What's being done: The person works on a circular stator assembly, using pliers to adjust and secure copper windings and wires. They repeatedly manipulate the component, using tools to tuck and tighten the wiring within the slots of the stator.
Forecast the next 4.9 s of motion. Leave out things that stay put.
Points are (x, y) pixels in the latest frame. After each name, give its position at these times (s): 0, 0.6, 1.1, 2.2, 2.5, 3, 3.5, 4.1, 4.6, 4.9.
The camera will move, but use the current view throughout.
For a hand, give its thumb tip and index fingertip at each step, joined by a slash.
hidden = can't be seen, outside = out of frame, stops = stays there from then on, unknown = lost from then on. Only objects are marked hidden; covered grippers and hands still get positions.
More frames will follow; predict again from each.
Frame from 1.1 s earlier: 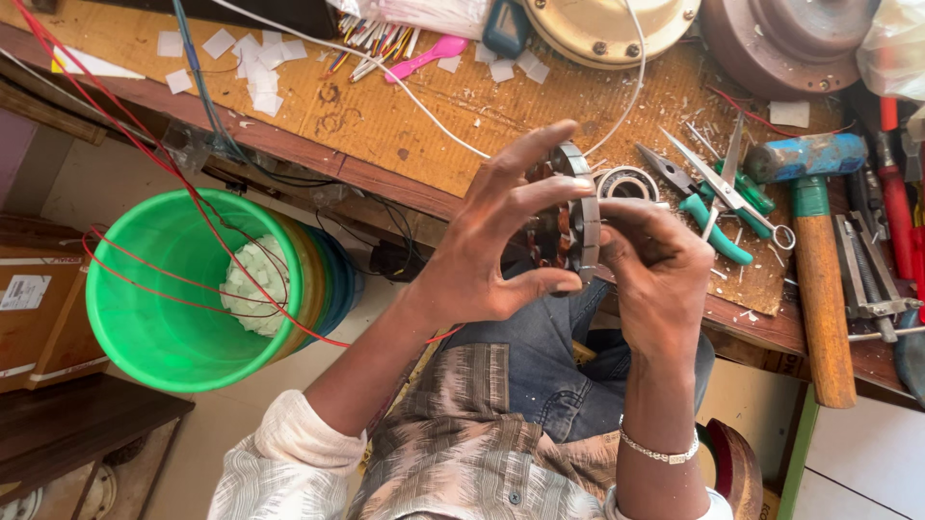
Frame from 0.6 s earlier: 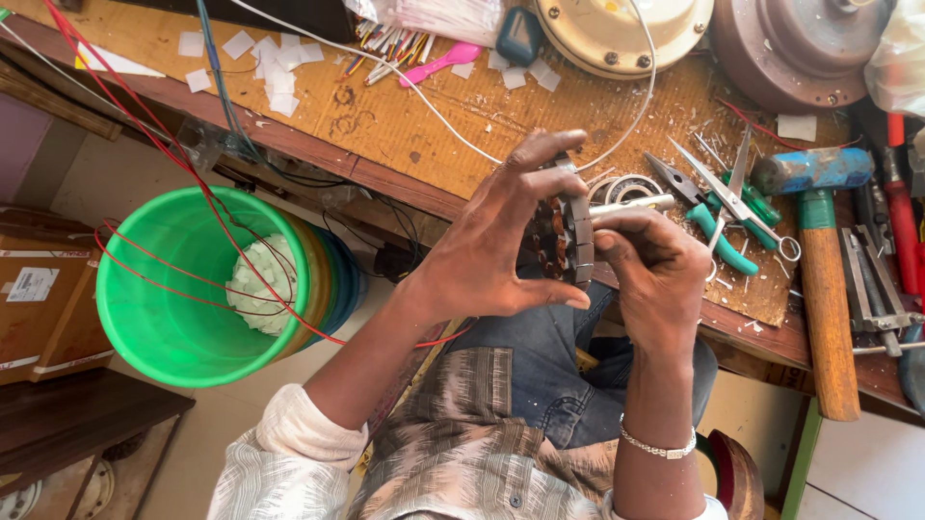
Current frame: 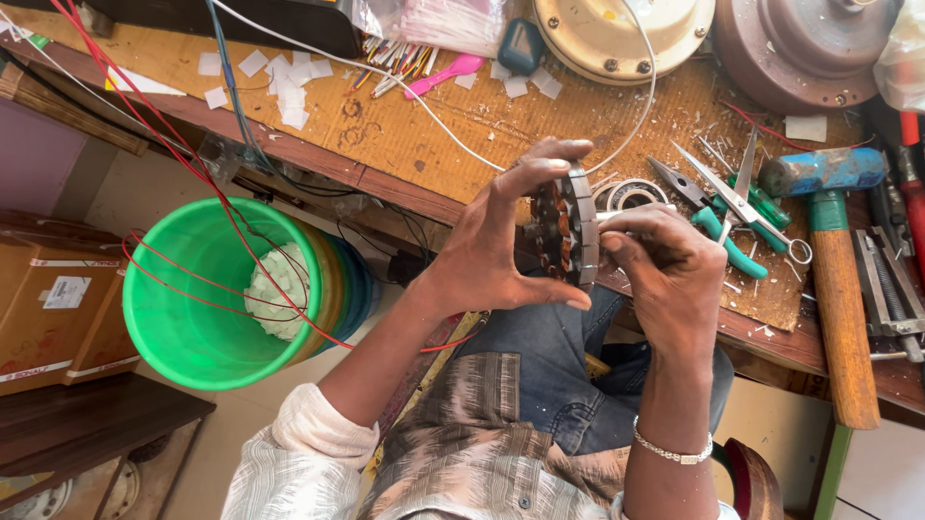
left hand: (587, 313)/(555, 173) (583, 303)/(565, 194) (561, 244)/(577, 211) (467, 432)/(451, 416) (455, 259)/(438, 190) (544, 225)/(534, 164) (561, 251)/(561, 173) (592, 309)/(550, 202) (598, 256)/(582, 243) (600, 248)/(586, 240)
right hand: (600, 234)/(603, 222) (610, 227)/(601, 214) (605, 246)/(620, 216) (611, 219)/(632, 207) (626, 212)/(637, 196) (648, 236)/(675, 205) (582, 227)/(592, 214) (602, 262)/(607, 270) (600, 283)/(605, 289) (627, 309)/(609, 279)

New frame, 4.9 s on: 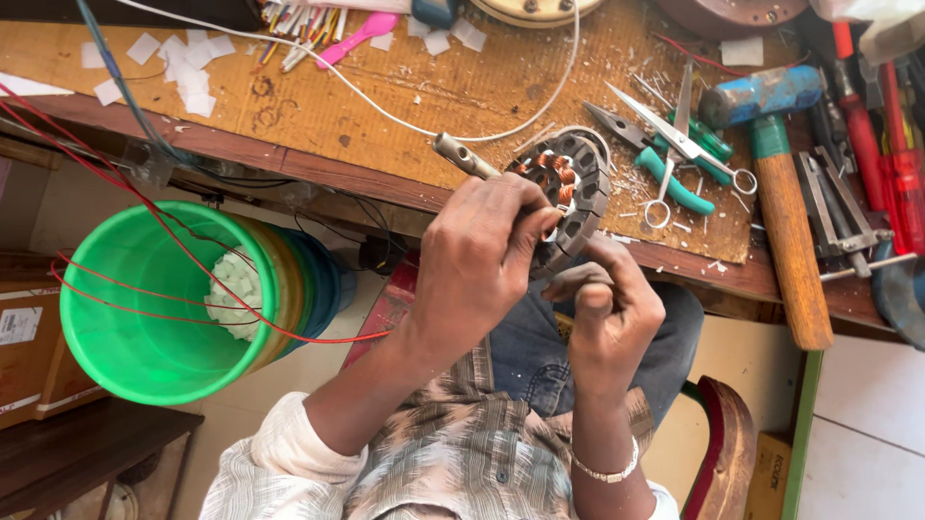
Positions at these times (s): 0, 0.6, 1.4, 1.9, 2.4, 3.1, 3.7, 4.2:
left hand: (555, 211)/(539, 204) (172, 136)/(137, 101) (675, 132)/(675, 90) (643, 151)/(661, 119) (629, 145)/(633, 131) (586, 240)/(605, 196) (691, 298)/(678, 276) (645, 273)/(634, 247)
right hand: (592, 273)/(577, 241) (594, 245)/(595, 248) (700, 263)/(670, 268) (770, 437)/(746, 427) outside/(787, 514) (810, 458)/(801, 427) (831, 346)/(818, 320) (682, 288)/(698, 265)

